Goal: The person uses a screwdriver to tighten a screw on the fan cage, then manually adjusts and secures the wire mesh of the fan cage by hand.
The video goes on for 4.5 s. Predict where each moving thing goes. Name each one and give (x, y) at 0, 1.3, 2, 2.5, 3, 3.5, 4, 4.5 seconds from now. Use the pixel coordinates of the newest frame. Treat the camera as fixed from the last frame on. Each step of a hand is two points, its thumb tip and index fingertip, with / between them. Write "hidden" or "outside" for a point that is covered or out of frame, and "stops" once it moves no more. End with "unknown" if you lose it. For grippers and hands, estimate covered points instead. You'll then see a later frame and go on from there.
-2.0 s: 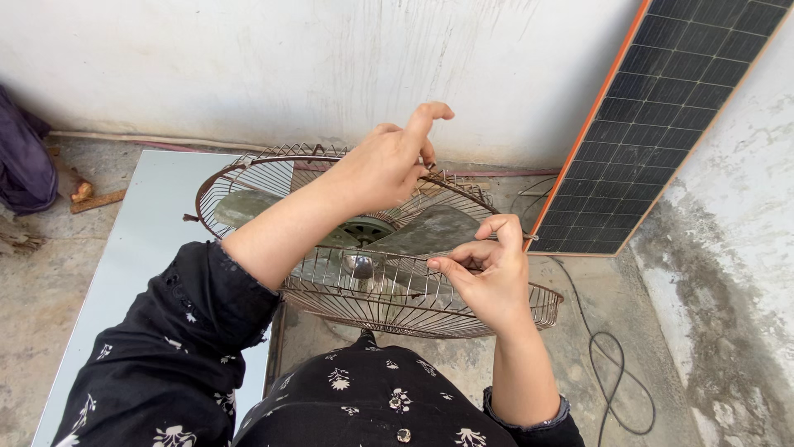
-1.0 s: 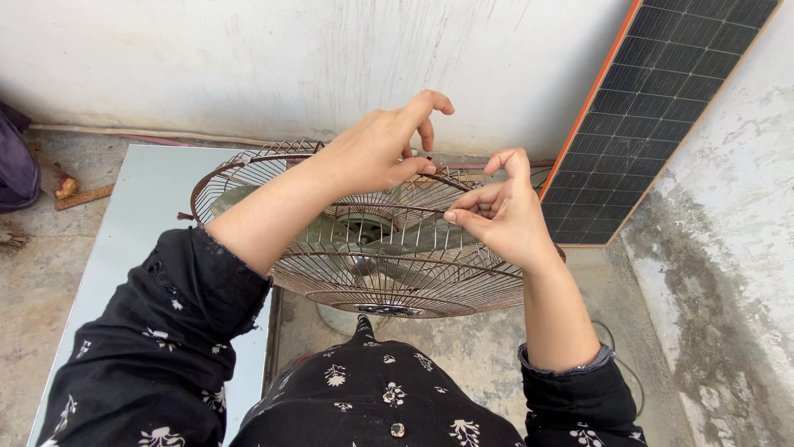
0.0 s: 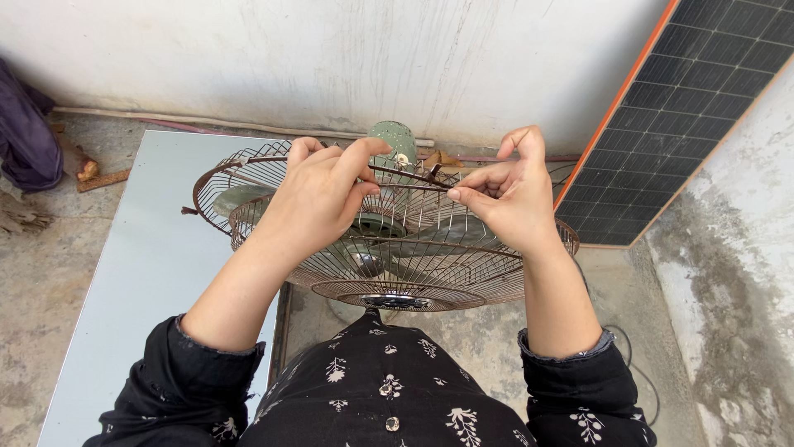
front wire fan grille: (403, 251) (362, 270) (357, 275) (356, 282) (363, 272) (362, 271) stops
green pedestal fan with rear cage: (378, 204) (356, 224) stops
left hand: (369, 180)/(381, 150) (334, 195)/(341, 181) (313, 212)/(319, 207) (328, 222)/(323, 221) (318, 202)/(329, 194) (326, 200)/(327, 191) (324, 196)/(320, 178) (322, 196)/(322, 188)
right hand: (458, 186)/(502, 154) (439, 212)/(484, 196) (432, 231)/(485, 221) (436, 244)/(491, 234) (436, 222)/(484, 217) (438, 218)/(494, 221) (431, 207)/(487, 187) (428, 220)/(442, 212)

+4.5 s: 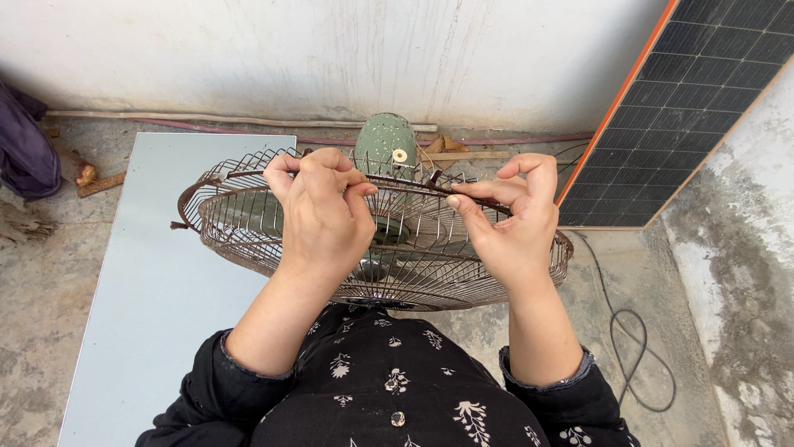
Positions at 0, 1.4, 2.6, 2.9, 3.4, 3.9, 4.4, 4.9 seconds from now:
front wire fan grille: (385, 253) (379, 250) (372, 258) stops
left hand: (341, 182)/(342, 173) (353, 177)/(321, 122) (397, 175)/(403, 121) (386, 177)/(390, 146) (386, 179)/(391, 156) (380, 181)/(400, 139) stops
right hand: (452, 201)/(467, 191) (461, 183)/(515, 187) (452, 191)/(503, 169) (445, 189)/(496, 183) (445, 200)/(437, 152) (444, 196)/(474, 160) (444, 200)/(466, 169) (446, 201)/(472, 174)

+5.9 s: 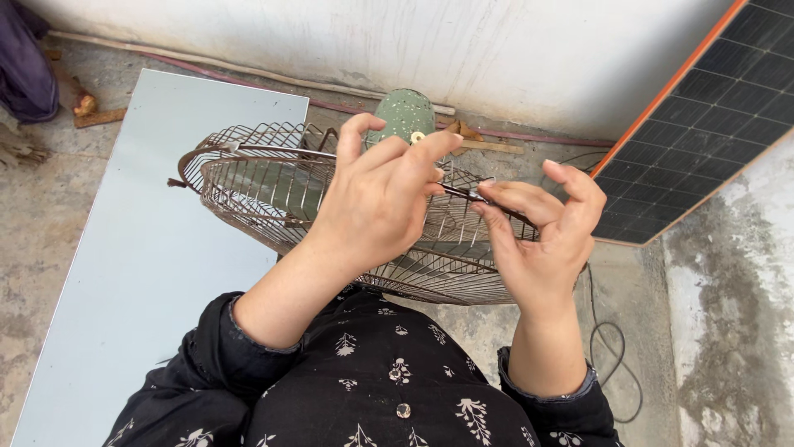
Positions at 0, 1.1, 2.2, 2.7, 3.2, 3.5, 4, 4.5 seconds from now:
front wire fan grille: (385, 248) (337, 250) (318, 237) (327, 239) (328, 238) (326, 236) (320, 231) (321, 232)
green pedestal fan with rear cage: (391, 192) (329, 196) (312, 187) (319, 189) (321, 187) (320, 186) stops
left hand: (435, 179)/(450, 135) (219, 188)/(181, 179) (243, 180)/(211, 145) (239, 182)/(220, 169) (232, 181)/(220, 177) (226, 171)/(192, 169) (235, 158)/(188, 151) (238, 163)/(187, 141)
right hand: (484, 198)/(550, 165) (465, 217)/(493, 187) (305, 176)/(283, 130) (378, 166)/(380, 125) (377, 169)/(382, 136) (378, 162)/(383, 132) (315, 154)/(313, 109) (320, 157)/(311, 122)

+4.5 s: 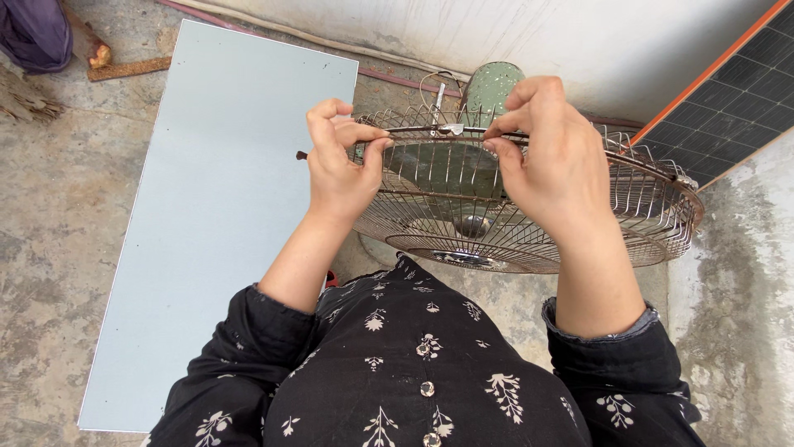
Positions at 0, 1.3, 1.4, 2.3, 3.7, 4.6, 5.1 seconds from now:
front wire fan grille: (486, 211) (501, 216) (499, 216) (493, 215) (496, 225) stops
green pedestal fan with rear cage: (486, 161) (500, 165) (499, 165) (496, 163) (500, 174) (504, 175) (497, 174)
left hand: (381, 134)/(348, 110) (416, 156)/(407, 86) (410, 153)/(399, 92) (409, 141)/(391, 78) (397, 131)/(403, 59) (417, 138)/(440, 89) (424, 138)/(457, 73)
right hand: (496, 135)/(520, 101) (497, 140)/(512, 134) (499, 140)/(514, 135) (504, 132)/(514, 129) (493, 144)/(508, 121) (488, 150)/(503, 126) (486, 151)/(498, 126)

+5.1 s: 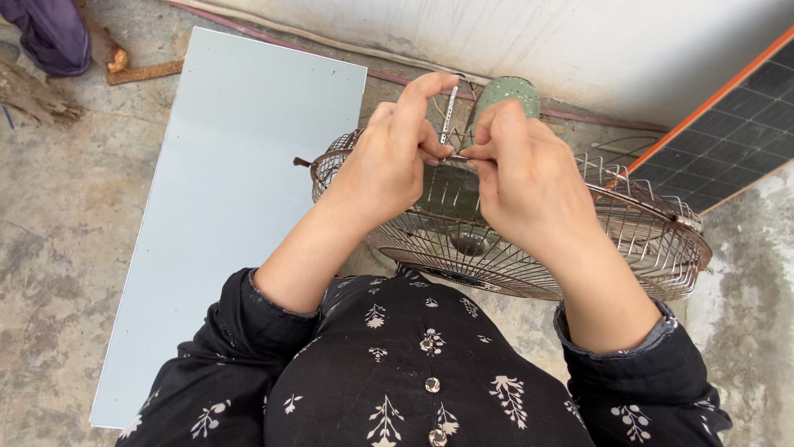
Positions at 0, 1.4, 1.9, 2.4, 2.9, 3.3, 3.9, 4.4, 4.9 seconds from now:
front wire fan grille: (486, 233) (398, 216) (392, 213) (398, 213) (391, 216) (380, 211) (376, 214) (393, 208) (408, 210)
green pedestal fan with rear cage: (490, 179) (409, 169) (405, 164) (411, 162) (405, 166) (397, 163) (396, 165) (411, 160) (419, 155)
left hand: (418, 141)/(450, 76) (307, 173)/(286, 144) (318, 173)/(302, 146) (322, 172)/(298, 152) (317, 168)/(292, 147) (327, 158)/(303, 132) (325, 161)/(296, 125) (321, 161)/(300, 132) (289, 130)/(251, 104)
right hand: (480, 155)/(490, 130) (327, 145)/(307, 112) (325, 151)/(306, 117) (330, 146)/(309, 125) (328, 149)/(307, 129) (329, 146)/(310, 126) (334, 147)/(314, 123) (326, 146)/(312, 123) (326, 131)/(316, 109)

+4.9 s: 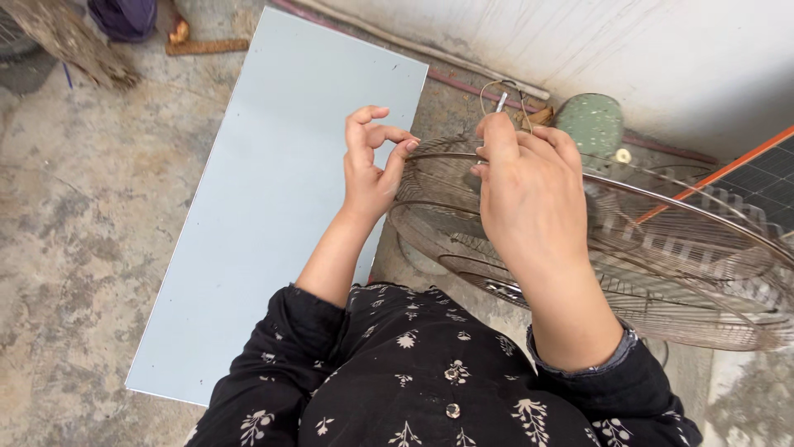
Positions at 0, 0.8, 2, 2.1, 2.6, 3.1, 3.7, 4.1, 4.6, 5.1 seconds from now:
front wire fan grille: (558, 255) (647, 255) (627, 246) (627, 248) (638, 242) (630, 250) (577, 257) (572, 262) (566, 262) (566, 267)
green pedestal fan with rear cage: (573, 199) (658, 199) (652, 196) (652, 198) (666, 194) (671, 221) (611, 218) (602, 223) (596, 224) (595, 227)
left hand: (408, 140)/(381, 111) (664, 223)/(708, 205) (654, 184)/(704, 166) (655, 183)/(706, 165) (662, 188)/(722, 167) (698, 279)/(755, 290) (646, 268)/(682, 262) (650, 258)/(678, 256) (647, 256)/(671, 253) (656, 271)/(678, 257)
right hand: (484, 161)/(487, 141) (761, 219)/outside (686, 206)/(741, 208) (688, 206)/(743, 212) (706, 213)/(791, 200) (683, 257)/(741, 245) (613, 272)/(669, 238) (618, 263)/(661, 238) (614, 254)/(660, 243) (611, 254)/(655, 251)

